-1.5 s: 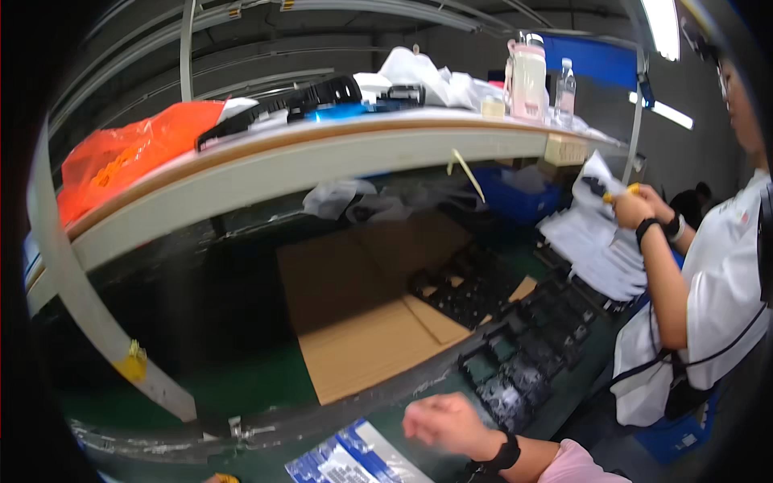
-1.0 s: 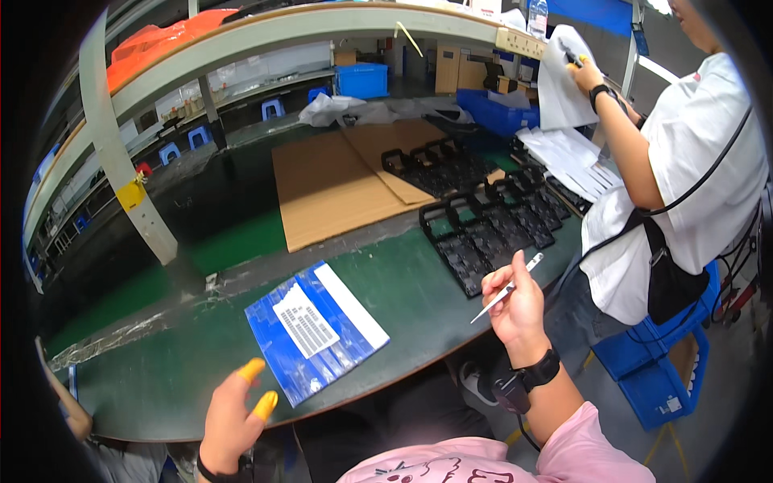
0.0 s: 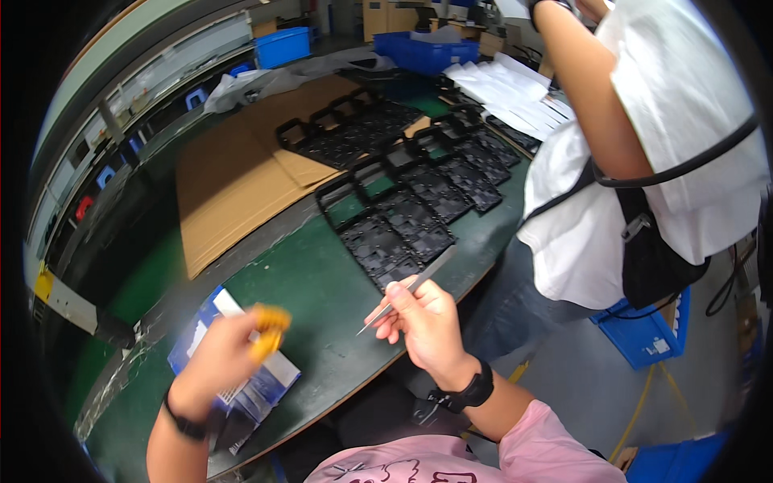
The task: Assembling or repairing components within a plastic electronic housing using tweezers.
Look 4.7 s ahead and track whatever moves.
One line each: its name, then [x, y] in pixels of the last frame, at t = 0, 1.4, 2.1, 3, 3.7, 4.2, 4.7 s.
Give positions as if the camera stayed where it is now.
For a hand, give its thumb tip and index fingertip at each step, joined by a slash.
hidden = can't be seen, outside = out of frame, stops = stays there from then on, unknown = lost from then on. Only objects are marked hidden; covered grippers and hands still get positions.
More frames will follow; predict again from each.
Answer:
metal tweezers: [407, 291] [227, 305] [243, 302] [230, 305] [200, 283] [205, 302] [191, 334]
black plastic housing: [371, 239] [140, 322] [146, 327] [145, 343] [152, 342] [167, 322] [176, 325]
left hand: [276, 343]/[281, 328] [124, 353]/[122, 331] [138, 354]/[131, 336] [130, 355]/[131, 339] [137, 361]/[137, 343] [142, 337]/[148, 314] [152, 346]/[155, 322]
right hand: [396, 283]/[388, 298] [210, 325]/[211, 321] [226, 317]/[226, 315] [222, 319]/[225, 315] [183, 303]/[184, 295] [196, 317]/[192, 301] [191, 346]/[185, 332]

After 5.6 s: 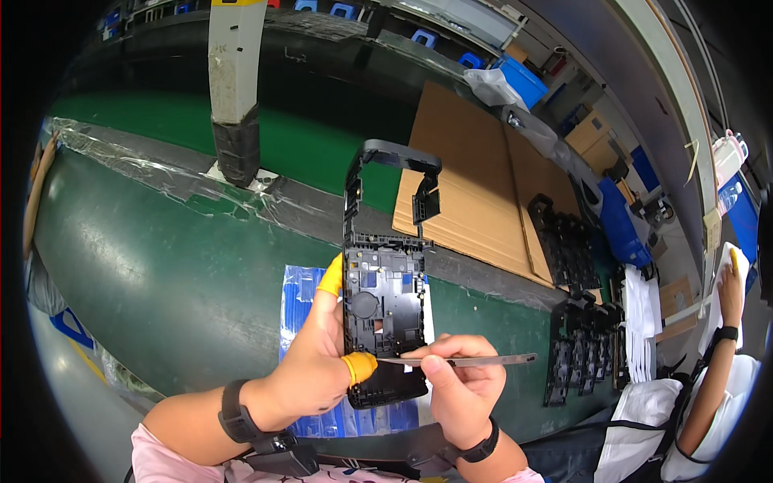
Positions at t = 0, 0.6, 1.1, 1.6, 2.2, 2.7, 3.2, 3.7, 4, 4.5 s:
metal tweezers: [459, 361] [432, 324] [429, 325] [458, 347] [454, 346] [456, 346] [499, 323] [471, 349] [502, 333] [610, 415]
black plastic housing: [385, 285] [303, 226] [307, 228] [396, 309] [394, 306] [395, 308] [386, 209] [349, 127] stops
left hand: [378, 363]/[356, 249] [279, 225]/[276, 180] [293, 236]/[283, 195] [365, 306]/[370, 270] [368, 311]/[370, 268] [371, 323]/[372, 270] [352, 201]/[360, 178] [414, 293]/[413, 268] [416, 305]/[417, 282] [558, 357]/[539, 349]
right hand: [435, 362]/[448, 344] [402, 325]/[404, 314] [407, 326]/[408, 314] [434, 347]/[439, 327] [429, 346]/[435, 329] [428, 346]/[434, 327] [487, 316]/[486, 303] [452, 350]/[447, 335] [486, 332]/[482, 315] [595, 435]/[604, 427]

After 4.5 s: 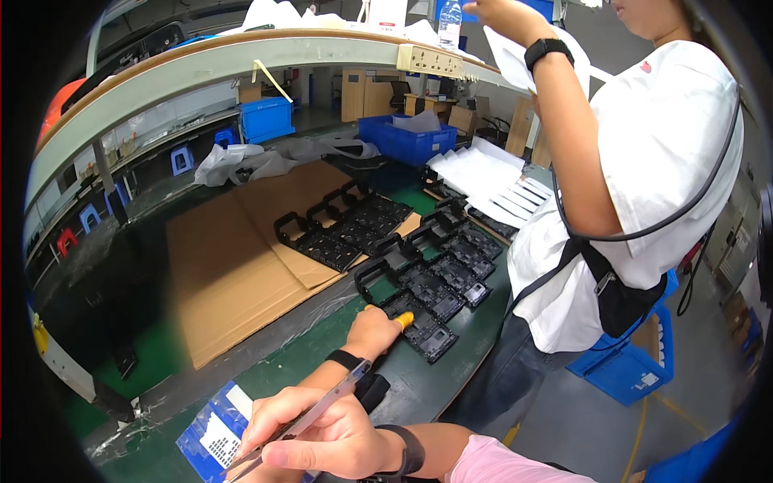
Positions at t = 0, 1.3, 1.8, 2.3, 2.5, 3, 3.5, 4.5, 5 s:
metal tweezers: [302, 420] [241, 418] [231, 450] [235, 451] [234, 452] [241, 432] [243, 432] [241, 432] [239, 419]
black plastic housing: [411, 316] [150, 429] [172, 433] [174, 431] [177, 432] [188, 430] [184, 431] [182, 431] [188, 428]
left hand: [398, 318]/[379, 329] [149, 429]/[142, 413] [175, 440]/[173, 425] [177, 440]/[176, 427] [181, 440]/[176, 426] [186, 437]/[182, 417] [183, 439]/[179, 419] [182, 439]/[177, 419] [222, 460]/[179, 416]
right hand: [263, 457]/[246, 451] [233, 425]/[233, 421] [230, 455]/[222, 447] [231, 456]/[224, 451] [232, 457]/[226, 452] [236, 442]/[228, 431] [238, 443]/[231, 432] [236, 444]/[227, 431] [232, 427]/[227, 415]

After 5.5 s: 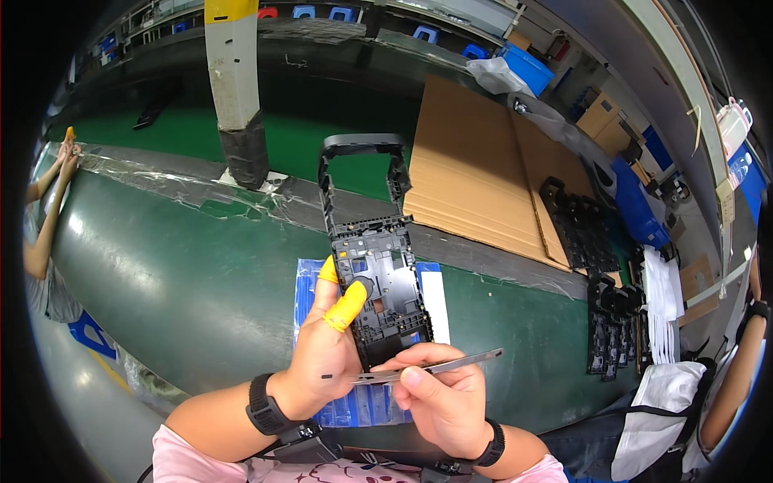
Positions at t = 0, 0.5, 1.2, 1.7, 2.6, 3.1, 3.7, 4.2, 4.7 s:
metal tweezers: [430, 368] [414, 368] [474, 343] [445, 369] [415, 370] [419, 380] [421, 368] [520, 445] [531, 455]
black plastic housing: [377, 268] [378, 274] [380, 281] [393, 278] [378, 273] [380, 274] [376, 268] [347, 261] [364, 270]
right hand: [412, 372]/[404, 355] [399, 371]/[391, 352] [469, 348]/[462, 326] [420, 374]/[415, 356] [401, 372]/[394, 354] [404, 387]/[396, 364] [406, 371]/[399, 354] [494, 452]/[493, 441] [504, 457]/[511, 446]

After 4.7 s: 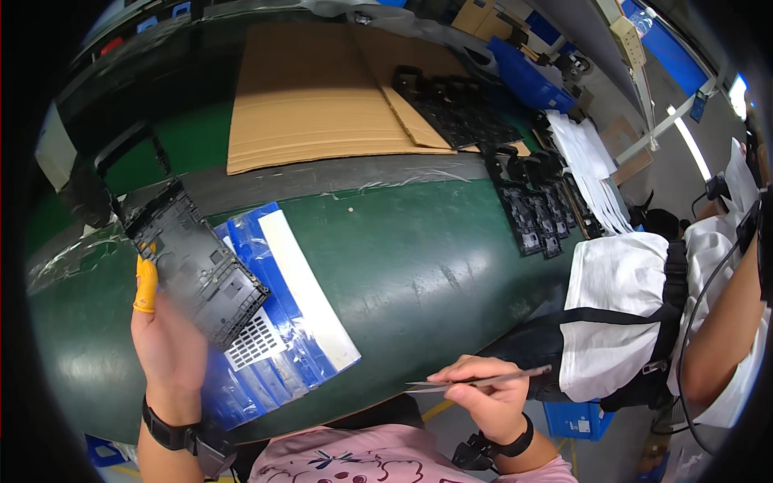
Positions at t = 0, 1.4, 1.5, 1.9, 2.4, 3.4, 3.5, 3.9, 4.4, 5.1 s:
metal tweezers: [478, 382] [335, 299] [336, 300] [304, 278] [293, 278] [299, 280] [296, 277] [387, 194] [379, 220] [492, 226]
black plastic housing: [187, 248] [204, 243] [205, 242] [255, 257] [270, 261] [271, 261] [267, 260] [257, 261] [190, 204] [136, 145]
black plastic housing: [519, 208] [519, 208] [519, 208] [519, 208] [519, 208] [519, 208] [519, 208] [519, 208] [519, 208] [483, 194]
left hand: [148, 269]/[169, 241] [140, 251]/[146, 218] [141, 250]/[147, 217] [170, 268]/[183, 229] [186, 278]/[209, 239] [229, 313]/[203, 245] [233, 322]/[193, 243] [199, 278]/[194, 226] [283, 133]/[273, 91] [472, 185]/[460, 177]
right hand: [446, 394]/[447, 378] [310, 313]/[306, 304] [311, 313]/[308, 306] [282, 294]/[276, 266] [274, 292]/[266, 271] [271, 293]/[264, 274] [278, 284]/[271, 272] [390, 184]/[378, 178] [360, 219]/[344, 209] [495, 238]/[464, 212]

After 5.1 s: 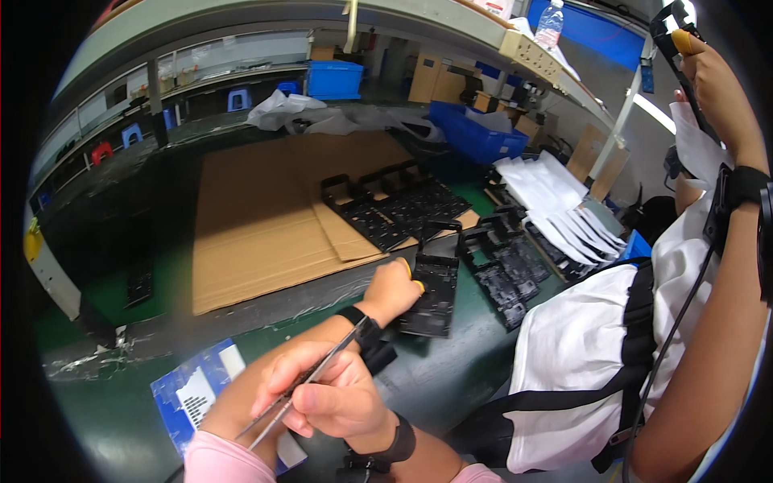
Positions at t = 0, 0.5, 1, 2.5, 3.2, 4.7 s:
metal tweezers: [304, 383] [240, 402] [243, 367] [220, 406] [224, 405] [228, 395]
black plastic housing: [432, 287] [193, 329] [139, 353] [183, 376] [182, 376] [194, 379]
left hand: [416, 284]/[406, 278] [172, 323]/[179, 309] [125, 366]/[125, 344] [162, 386]/[169, 365] [167, 392]/[169, 366] [174, 386]/[178, 369]
right hand: [307, 392]/[273, 377] [219, 412]/[215, 410] [228, 375]/[229, 369] [213, 413]/[208, 400] [216, 413]/[211, 400] [217, 399]/[215, 386]

